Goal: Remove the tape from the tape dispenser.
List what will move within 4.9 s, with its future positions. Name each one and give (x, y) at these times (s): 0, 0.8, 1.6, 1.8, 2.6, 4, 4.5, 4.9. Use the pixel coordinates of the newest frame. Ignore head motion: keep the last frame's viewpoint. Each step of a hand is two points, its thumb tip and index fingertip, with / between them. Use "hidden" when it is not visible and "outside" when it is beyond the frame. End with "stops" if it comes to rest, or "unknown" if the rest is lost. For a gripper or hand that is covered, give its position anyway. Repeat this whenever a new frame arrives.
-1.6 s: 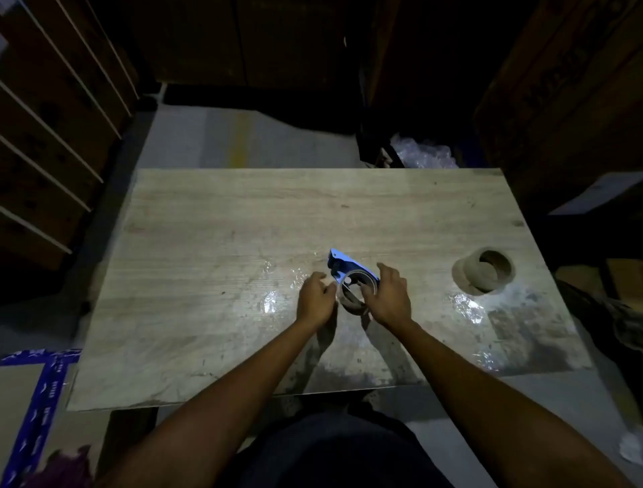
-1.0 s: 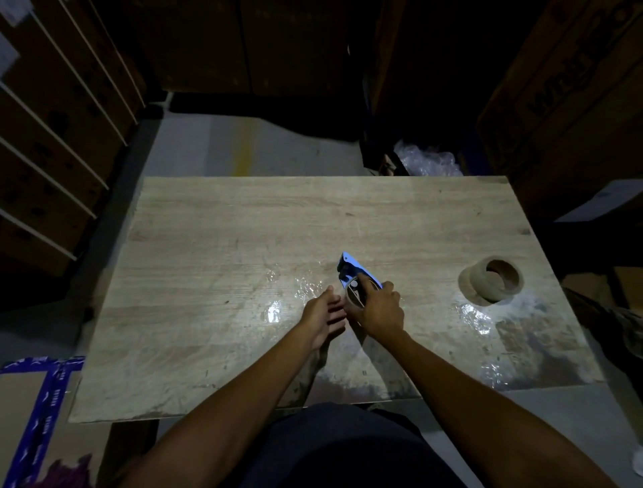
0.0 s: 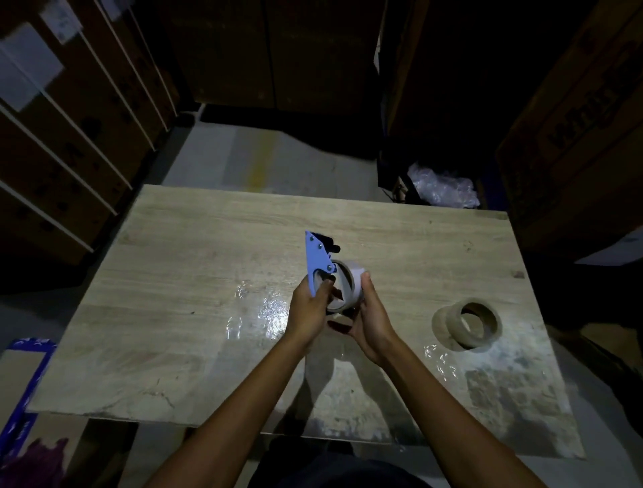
blue tape dispenser: (321, 266) (347, 278) (299, 280) (297, 284) (277, 288) (286, 307) (288, 314) (288, 314)
empty cardboard tape core: (345, 286) (361, 305) (306, 321) (302, 321) (294, 302) (297, 322) (286, 298) (278, 282)
left hand: (328, 278)/(335, 277) (341, 287)/(352, 300) (315, 279)/(319, 279) (307, 287)/(301, 282) (282, 286)/(274, 279) (286, 310)/(278, 319) (270, 280)/(278, 279) (267, 286)/(259, 247)
right hand: (361, 274)/(333, 280) (362, 271)/(347, 283) (292, 348)/(308, 284) (307, 344)/(306, 295) (281, 315)/(303, 279) (283, 325)/(309, 300) (291, 296)/(303, 271) (282, 281)/(291, 250)

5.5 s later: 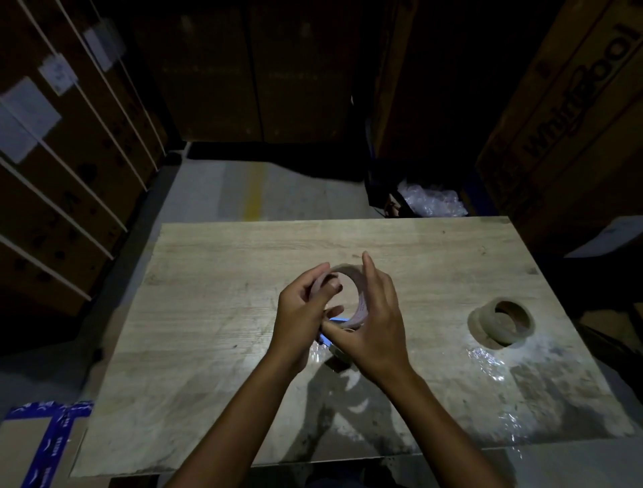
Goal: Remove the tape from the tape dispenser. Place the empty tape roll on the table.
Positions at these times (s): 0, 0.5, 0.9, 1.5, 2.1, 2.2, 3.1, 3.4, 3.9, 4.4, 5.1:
empty cardboard tape core: (342, 296) (327, 284) (344, 281) (436, 281) (478, 264) (475, 265) (469, 277) stops
full roll of clear tape: (506, 322) (506, 322) (506, 322) (506, 322) (506, 322) (506, 322) (506, 322) (507, 316) (454, 311) (417, 294) (383, 298)
left hand: (333, 282)/(332, 266) (324, 283)/(345, 285) (327, 264)/(342, 258) (423, 254)/(435, 263) (435, 250)/(434, 254) (429, 249)/(430, 256) (442, 272)/(442, 279) (447, 291)/(451, 294) (439, 295)/(441, 292) (417, 287)/(398, 256) (375, 306)/(361, 257)
right hand: (322, 317)/(365, 251) (303, 326)/(346, 260) (327, 314)/(369, 251) (411, 300)/(452, 254) (462, 275)/(489, 252) (461, 277)/(486, 253) (471, 291)/(506, 267) (477, 319)/(511, 293) (447, 308)/(465, 282) (423, 295)/(422, 257) (385, 297)/(388, 250)

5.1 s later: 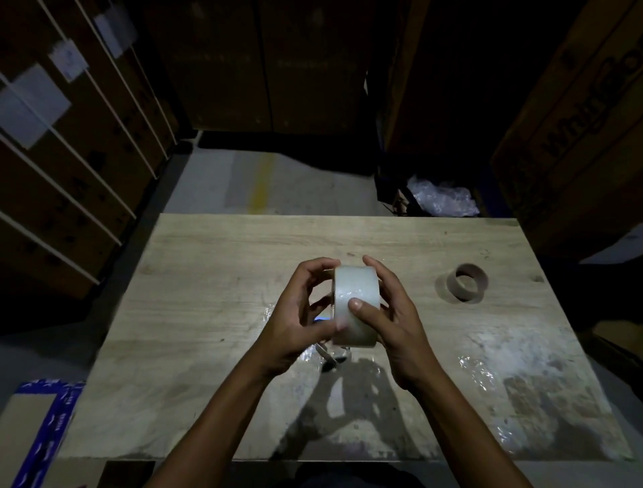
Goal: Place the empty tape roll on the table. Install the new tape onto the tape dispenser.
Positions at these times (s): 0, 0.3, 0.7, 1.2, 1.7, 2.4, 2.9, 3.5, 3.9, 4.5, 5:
blue tape dispenser: (325, 340) (325, 340) (325, 340) (325, 340) (325, 340) (321, 335) (316, 328) (340, 307) (357, 268) (380, 272) (365, 260)
full roll of clear tape: (356, 306) (331, 303) (310, 308) (314, 300) (332, 310) (352, 341) (341, 341) (380, 326) (411, 285) (448, 259) (422, 255)
left hand: (344, 315)/(337, 262) (311, 269)/(334, 276) (296, 280)/(334, 284) (320, 301)/(310, 257) (342, 327)/(328, 266) (319, 347)/(314, 353) (324, 333)/(322, 337) (338, 313)/(340, 319) (374, 274)/(369, 277) (392, 284)/(399, 284) (381, 268)/(385, 265)
right hand: (354, 306)/(365, 255) (319, 317)/(344, 254) (285, 334)/(303, 262) (330, 281)/(337, 255) (352, 297)/(323, 293) (348, 330)/(356, 312) (328, 322)/(329, 330) (383, 302)/(370, 312) (408, 259)/(397, 270) (437, 230)/(430, 248) (411, 245)/(414, 215)

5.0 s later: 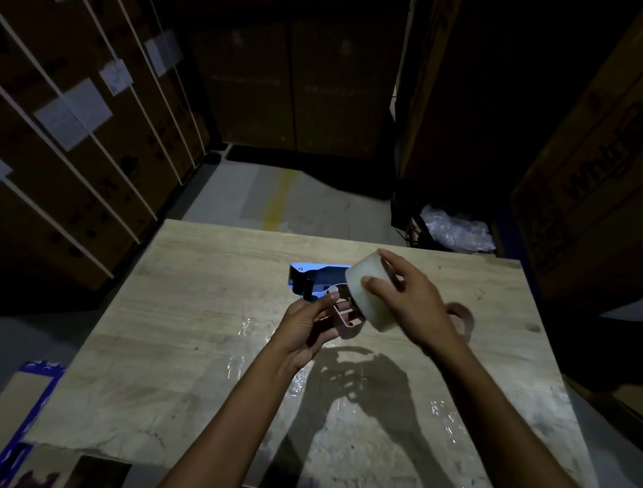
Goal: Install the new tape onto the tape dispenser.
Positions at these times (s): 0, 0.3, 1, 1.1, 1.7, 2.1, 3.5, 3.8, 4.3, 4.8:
blue tape dispenser: (328, 288) (308, 281) (282, 276) (275, 273) (256, 262) (258, 271) (240, 312) (238, 312) (233, 338) (253, 332)
full roll of clear tape: (374, 291) (345, 299) (327, 303) (323, 303) (292, 303) (281, 308) (272, 329) (266, 326) (267, 323) (276, 331)
left hand: (340, 298)/(345, 295) (330, 297)/(329, 279) (304, 293)/(297, 268) (300, 290)/(291, 266) (275, 281)/(275, 249) (271, 290)/(277, 264) (264, 300)/(285, 303) (256, 294)/(280, 306) (266, 286)/(280, 320) (283, 302)/(294, 316)
right hand: (362, 279)/(375, 249) (328, 303)/(357, 253) (320, 284)/(333, 268) (317, 281)/(326, 269) (288, 282)/(302, 267) (291, 284)/(287, 275) (278, 287)/(291, 335) (256, 332)/(263, 305) (272, 338)/(268, 323) (279, 331)/(280, 323)

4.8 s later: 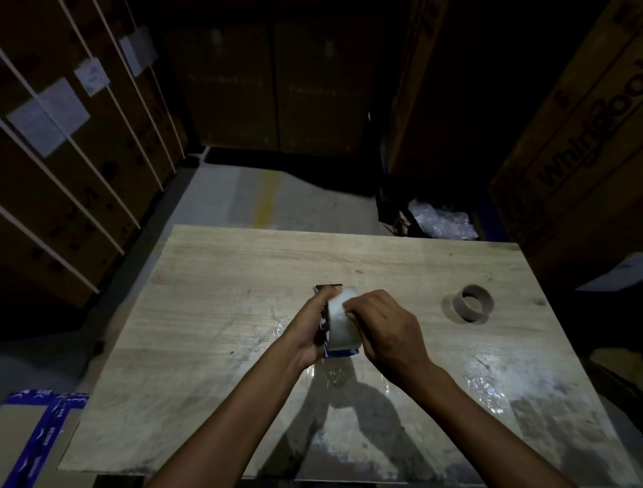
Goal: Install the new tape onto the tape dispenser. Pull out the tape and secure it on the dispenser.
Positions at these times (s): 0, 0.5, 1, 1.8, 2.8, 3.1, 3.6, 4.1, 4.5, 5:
blue tape dispenser: (334, 322) (344, 296) (362, 309) (375, 302) (410, 293) (417, 288) (432, 281) (463, 275) (447, 265) (431, 271)
full roll of clear tape: (344, 321) (350, 350) (370, 358) (390, 348) (420, 341) (425, 336) (435, 330) (475, 328) (463, 318) (451, 318)
left hand: (345, 293)/(353, 306) (332, 262)/(354, 281) (348, 273)/(377, 290) (358, 269)/(389, 285) (405, 260)/(412, 273) (412, 254)/(417, 268) (436, 243)/(421, 257) (465, 245)/(453, 241) (467, 228)/(453, 233) (415, 240)/(437, 250)
right hand: (354, 319)/(352, 312) (348, 319)/(347, 320) (376, 305)/(373, 306) (388, 282)/(382, 286) (406, 238)/(405, 246) (410, 232)/(410, 244) (421, 245)/(420, 252) (437, 256)/(443, 254) (433, 253)/(409, 268) (454, 274)/(412, 285)

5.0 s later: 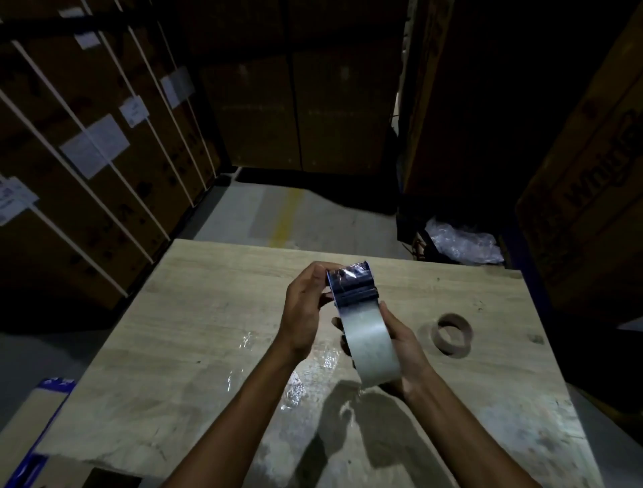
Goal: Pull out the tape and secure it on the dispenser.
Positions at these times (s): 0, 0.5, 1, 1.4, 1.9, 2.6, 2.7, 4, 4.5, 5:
blue tape dispenser: (357, 297) (347, 341) (331, 366) (325, 377) (319, 324) (319, 316) (318, 316) (284, 317) (300, 322) (316, 327)
full roll of clear tape: (371, 347) (376, 369) (354, 390) (343, 402) hidden hidden hidden (308, 293) (319, 305) (330, 318)
left hand: (322, 265)/(345, 275) (319, 318)/(327, 333) (296, 355)/(300, 351) (296, 373)/(299, 364) (295, 318)/(293, 315) (304, 319)/(306, 322) (303, 317)/(299, 318) (304, 339)/(305, 318) unknown
right hand: (373, 301)/(341, 310) (364, 328)/(356, 330) (332, 367)/(338, 351) (324, 388)/(333, 369) (318, 339)/(325, 323) (314, 326)/(327, 320) (312, 326)/(325, 318) (272, 302)/(277, 300) unknown

